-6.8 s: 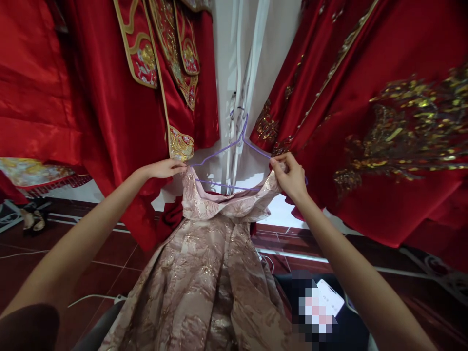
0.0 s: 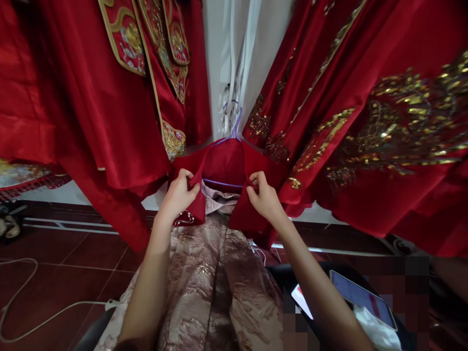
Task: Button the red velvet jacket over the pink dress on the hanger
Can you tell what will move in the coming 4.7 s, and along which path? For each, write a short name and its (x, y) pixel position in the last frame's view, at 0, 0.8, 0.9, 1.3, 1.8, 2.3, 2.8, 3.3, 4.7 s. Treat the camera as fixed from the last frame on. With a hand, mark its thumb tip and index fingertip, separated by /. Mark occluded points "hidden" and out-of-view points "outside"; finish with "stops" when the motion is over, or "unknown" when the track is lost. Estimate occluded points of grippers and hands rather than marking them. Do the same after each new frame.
red velvet jacket: (225, 177) (225, 187) (224, 188) (224, 188) (225, 186) (225, 189) (225, 183) (225, 187) (223, 186)
left hand: (200, 186)/(198, 180) (219, 194)/(217, 191) (219, 195)/(219, 191) (222, 193)/(221, 191) (221, 189)/(220, 189) (208, 191)/(216, 190) (226, 207)/(231, 189) (192, 199)/(195, 196) (197, 199)/(197, 196)
right hand: (247, 188)/(248, 183) (228, 194)/(227, 187) (227, 192)/(226, 187) (227, 188)/(225, 181) (226, 187)/(225, 174) (212, 217)/(226, 195) (261, 203)/(263, 198) (213, 210)/(208, 203) (203, 195)/(200, 191)

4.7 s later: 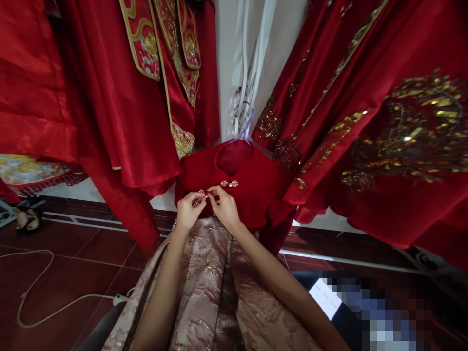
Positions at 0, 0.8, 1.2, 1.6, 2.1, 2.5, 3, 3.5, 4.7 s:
left hand: (205, 200)/(205, 197) (198, 223)/(192, 204) (203, 216)/(189, 194) (195, 212)/(194, 204) (205, 227)/(195, 208) (193, 225)/(195, 220) (207, 234)/(208, 233) (224, 247)/(224, 246) (217, 224)/(217, 217)
right hand: (211, 196)/(208, 192) (224, 227)/(219, 223) (219, 227)/(219, 224) (220, 229)/(224, 227) (245, 214)/(247, 211) (242, 217)/(245, 214) (242, 213)/(245, 210) (230, 228)/(228, 222) (226, 225)/(220, 215)

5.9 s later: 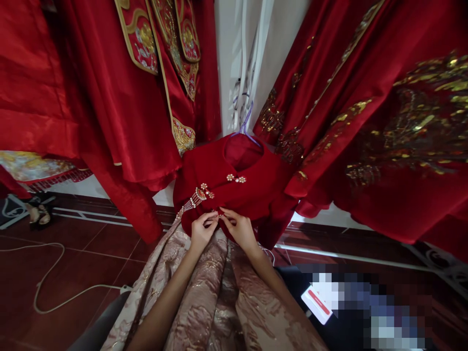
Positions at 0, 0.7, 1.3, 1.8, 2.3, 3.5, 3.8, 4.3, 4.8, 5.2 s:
pink brocade dress: (215, 270) (215, 270) (215, 270) (215, 270) (215, 270) (215, 270) (215, 270) (215, 270) (211, 260) (213, 263)
red velvet jacket: (232, 191) (231, 191) (231, 190) (231, 190) (233, 191) (232, 190) (234, 169) (240, 167) (248, 182) (185, 208)
left hand: (218, 221)/(219, 214) (216, 222)/(216, 216) (217, 223)/(217, 220) (209, 199)/(209, 197) (211, 194)/(211, 194) (215, 166)/(221, 155) (195, 165)/(194, 148) (190, 153)/(192, 156) (196, 194)/(196, 196) (192, 178)/(191, 174)
right hand: (223, 219)/(219, 208) (225, 219)/(220, 208) (223, 221)/(223, 214) (234, 216)/(234, 213) (233, 219)/(234, 219) (237, 157)/(245, 155) (257, 174)/(271, 167) (284, 171)/(289, 166) (291, 174)/(290, 173) (298, 199)/(295, 204)

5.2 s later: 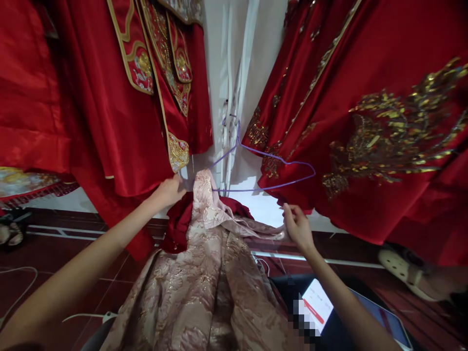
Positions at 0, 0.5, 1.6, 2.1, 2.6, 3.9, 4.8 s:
left hand: (184, 190)/(183, 185) (196, 178)/(198, 181) (217, 203)/(220, 203) (213, 200)/(214, 201) (242, 202)/(241, 206) (174, 184)/(177, 184) (177, 181)/(180, 182)
right hand: (284, 207)/(283, 211) (289, 218)/(287, 213) (287, 201)/(292, 196) (289, 195)/(293, 189) (268, 167)/(269, 165) stops

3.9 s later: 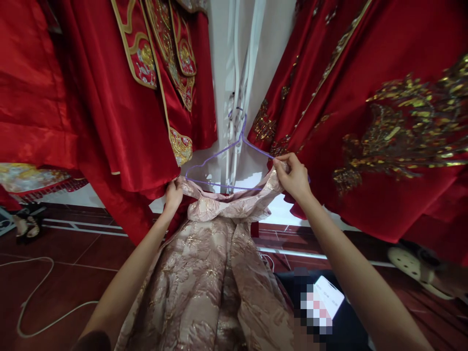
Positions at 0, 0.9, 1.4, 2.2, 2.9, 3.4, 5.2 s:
red velvet jacket: (180, 214) (180, 214) (180, 214) (180, 214) (179, 210) (178, 204) (223, 181)
left hand: (179, 180)/(182, 180) (182, 177)/(185, 178) (182, 177)/(184, 176) (186, 189)/(189, 186) unknown
right hand: (274, 162)/(276, 162) (273, 162)/(276, 162) (274, 162)/(276, 162) (272, 163)/(274, 164) (272, 158)/(274, 164) (270, 158)/(273, 164) (252, 164)/(260, 162)

